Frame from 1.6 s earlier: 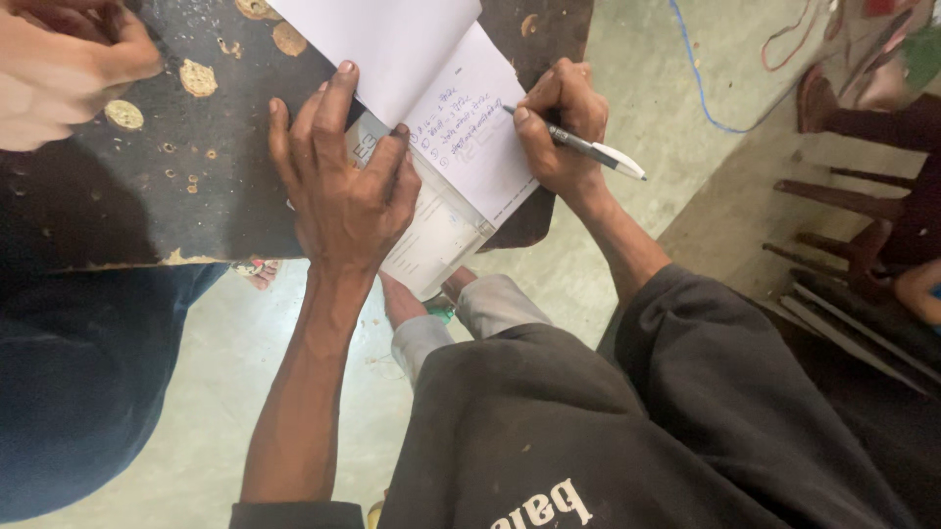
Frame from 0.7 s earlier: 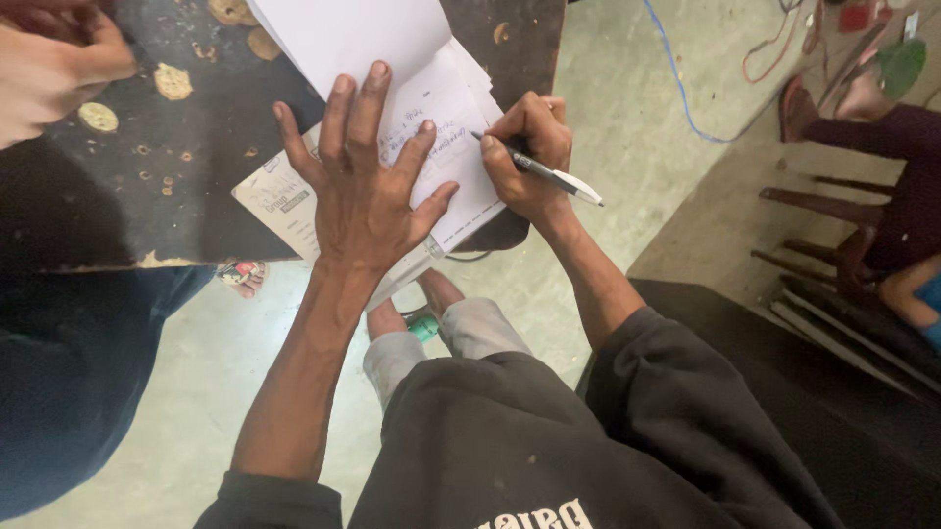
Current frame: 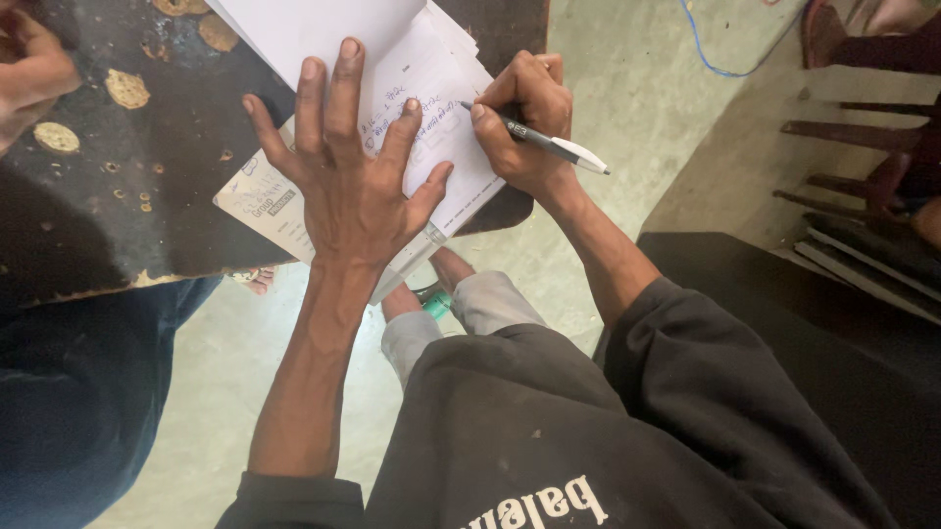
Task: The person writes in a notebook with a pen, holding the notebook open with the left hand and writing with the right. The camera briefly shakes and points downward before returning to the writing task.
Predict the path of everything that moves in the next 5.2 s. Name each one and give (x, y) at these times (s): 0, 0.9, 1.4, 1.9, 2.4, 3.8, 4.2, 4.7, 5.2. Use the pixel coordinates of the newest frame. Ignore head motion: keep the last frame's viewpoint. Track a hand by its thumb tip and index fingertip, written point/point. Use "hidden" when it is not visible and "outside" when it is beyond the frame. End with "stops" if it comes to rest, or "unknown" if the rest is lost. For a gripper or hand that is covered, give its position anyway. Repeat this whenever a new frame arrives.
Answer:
black and white pen: (537, 138) (544, 131) (538, 130) (542, 130) (540, 130) (549, 124) stops
left hand: (434, 179)/(417, 136) (438, 174)/(420, 128) (438, 172)/(423, 125) (447, 166)/(426, 124) (445, 169)/(427, 124) (445, 169)/(429, 121) (444, 168)/(427, 121) (447, 166)/(429, 120) (455, 160)/(430, 120)
right hand: (481, 107)/(494, 113) (491, 101)/(503, 104) (484, 100)/(500, 106) (490, 100)/(506, 106) (485, 101)/(501, 107) (495, 94)/(511, 99) (498, 92)/(512, 99) stops

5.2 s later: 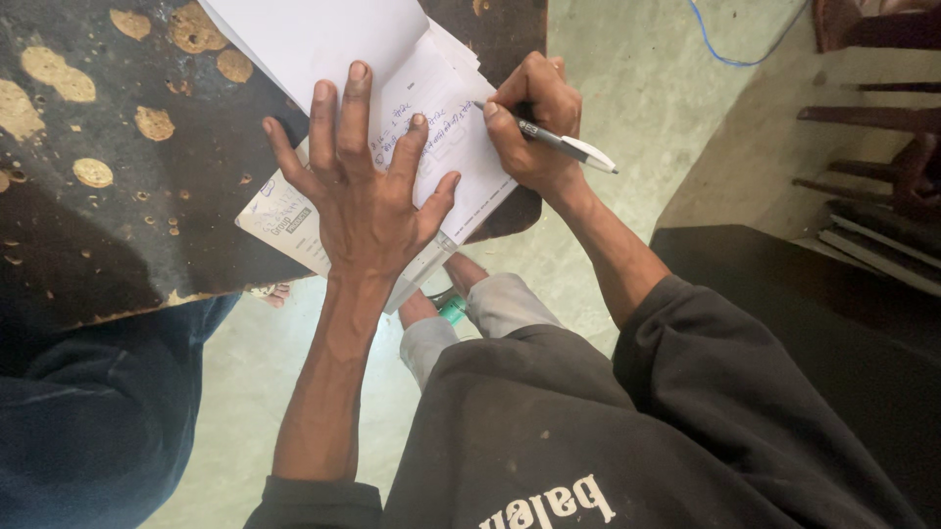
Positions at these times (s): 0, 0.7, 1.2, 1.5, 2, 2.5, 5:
black and white pen: (545, 137) (556, 131) (508, 184) (520, 163) (502, 177) (504, 178) hidden
left hand: (456, 178)/(429, 142) (456, 172)/(427, 136) (383, 187)/(369, 154) (385, 177)/(382, 155) (380, 171)/(386, 157) (382, 172)/(391, 160) unknown
right hand: (496, 106)/(509, 111) (508, 96)/(518, 104) (457, 156)/(468, 145) (467, 138)/(480, 131) (449, 165)/(462, 158) (450, 164)/(462, 159) (322, 47)/(328, 40)

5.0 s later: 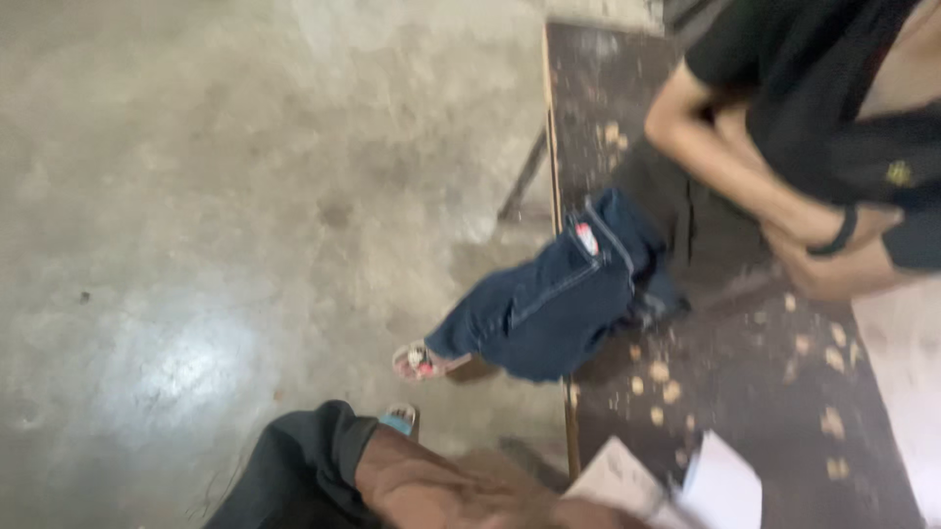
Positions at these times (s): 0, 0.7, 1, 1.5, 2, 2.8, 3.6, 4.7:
white paper notebook: (718, 486) outside outside outside outside outside stops
right hand: (654, 511)/(657, 515) outside outside stops

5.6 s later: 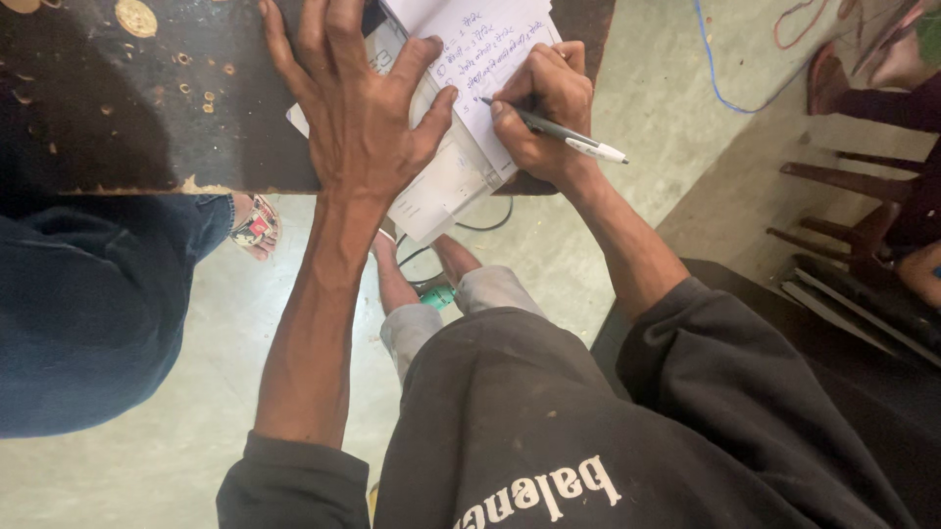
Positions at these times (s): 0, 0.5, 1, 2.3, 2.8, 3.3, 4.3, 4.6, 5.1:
black and white pen: (554, 129) (554, 127) (554, 121) (567, 112) (567, 107) (558, 109) (581, 99) stops
white paper notebook: (485, 44) (484, 41) (484, 36) (492, 26) (493, 22) (491, 20) (488, 14) (491, 22) (495, 29)
left hand: (442, 106)/(430, 59) (439, 103)/(429, 56) (442, 98)/(431, 55) (449, 89)/(438, 45) (452, 87)/(442, 39) stops
right hand: (502, 111)/(516, 106) (502, 107)/(515, 104) (503, 101)/(518, 100) (517, 84)/(535, 85) (514, 83)/(531, 83) (507, 88)/(517, 85) (528, 72)/(544, 72) stops

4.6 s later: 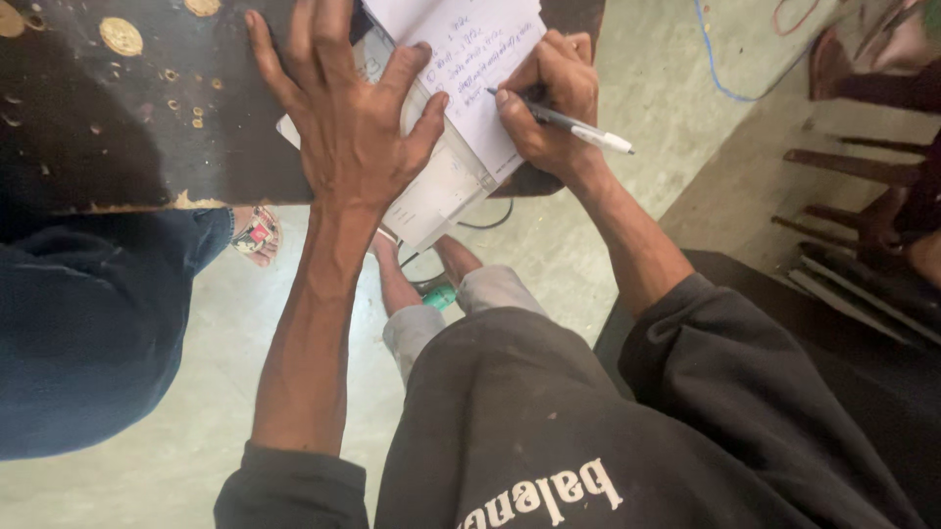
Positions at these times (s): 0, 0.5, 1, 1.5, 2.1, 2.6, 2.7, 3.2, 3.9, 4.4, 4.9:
black and white pen: (560, 121) (565, 117) (566, 112) (568, 105) (567, 101) (569, 102) (572, 101) (583, 95) stops
white paper notebook: (470, 44) (475, 51) (473, 33) (473, 30) (475, 21) (474, 22) (474, 22) (475, 19) (474, 19) (471, 11) (470, 20)
left hand: (433, 110)/(420, 63) (436, 109)/(421, 61) (445, 99)/(429, 52) (440, 101)/(429, 53) (449, 94)/(434, 48) (448, 93)/(432, 53) (446, 95)/(432, 52) (448, 91)/(435, 50) (448, 92)/(436, 45) (441, 90)/(430, 52) (440, 96)/(431, 56)
right hand: (506, 99)/(523, 97) (511, 93)/(527, 95) (513, 90)/(529, 89) (518, 79)/(532, 81) (516, 75)/(528, 76) (519, 74)/(532, 74) (522, 71)/(535, 72) (532, 64)/(542, 66) (532, 69)/(546, 69) (528, 69)/(541, 69) (526, 72)/(538, 72)

